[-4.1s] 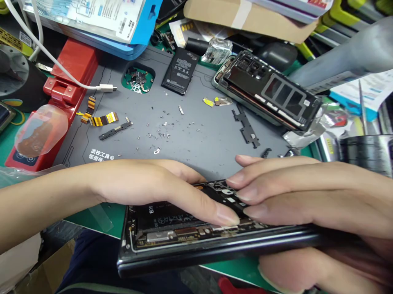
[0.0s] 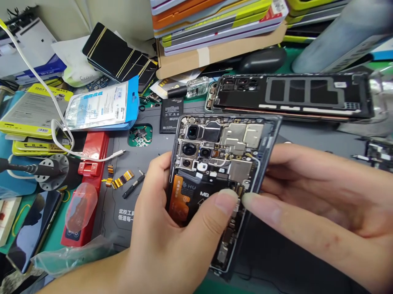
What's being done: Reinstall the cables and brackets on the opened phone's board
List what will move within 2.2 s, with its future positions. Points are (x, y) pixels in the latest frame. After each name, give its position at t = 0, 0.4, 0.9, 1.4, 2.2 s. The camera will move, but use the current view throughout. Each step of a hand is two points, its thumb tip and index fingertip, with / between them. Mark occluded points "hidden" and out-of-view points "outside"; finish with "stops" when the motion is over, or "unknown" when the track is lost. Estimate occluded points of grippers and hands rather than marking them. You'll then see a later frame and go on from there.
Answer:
left hand: (253, 205)/(208, 156) (256, 207)/(209, 156) (259, 204)/(206, 157) (259, 196)/(206, 161) (262, 196)/(209, 162)
right hand: (252, 206)/(231, 157) (256, 207)/(235, 156) (252, 200)/(232, 148) (240, 207)/(228, 158) (261, 206)/(236, 154)

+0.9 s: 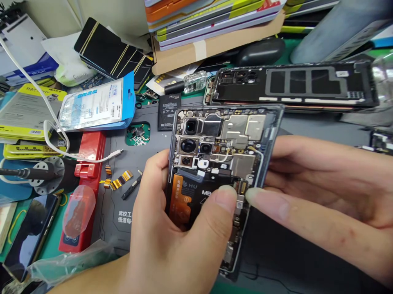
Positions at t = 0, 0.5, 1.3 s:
left hand: (266, 202)/(207, 154) (266, 193)/(208, 158) (269, 194)/(210, 159)
right hand: (258, 198)/(234, 144) (245, 205)/(230, 154) (268, 204)/(237, 149)

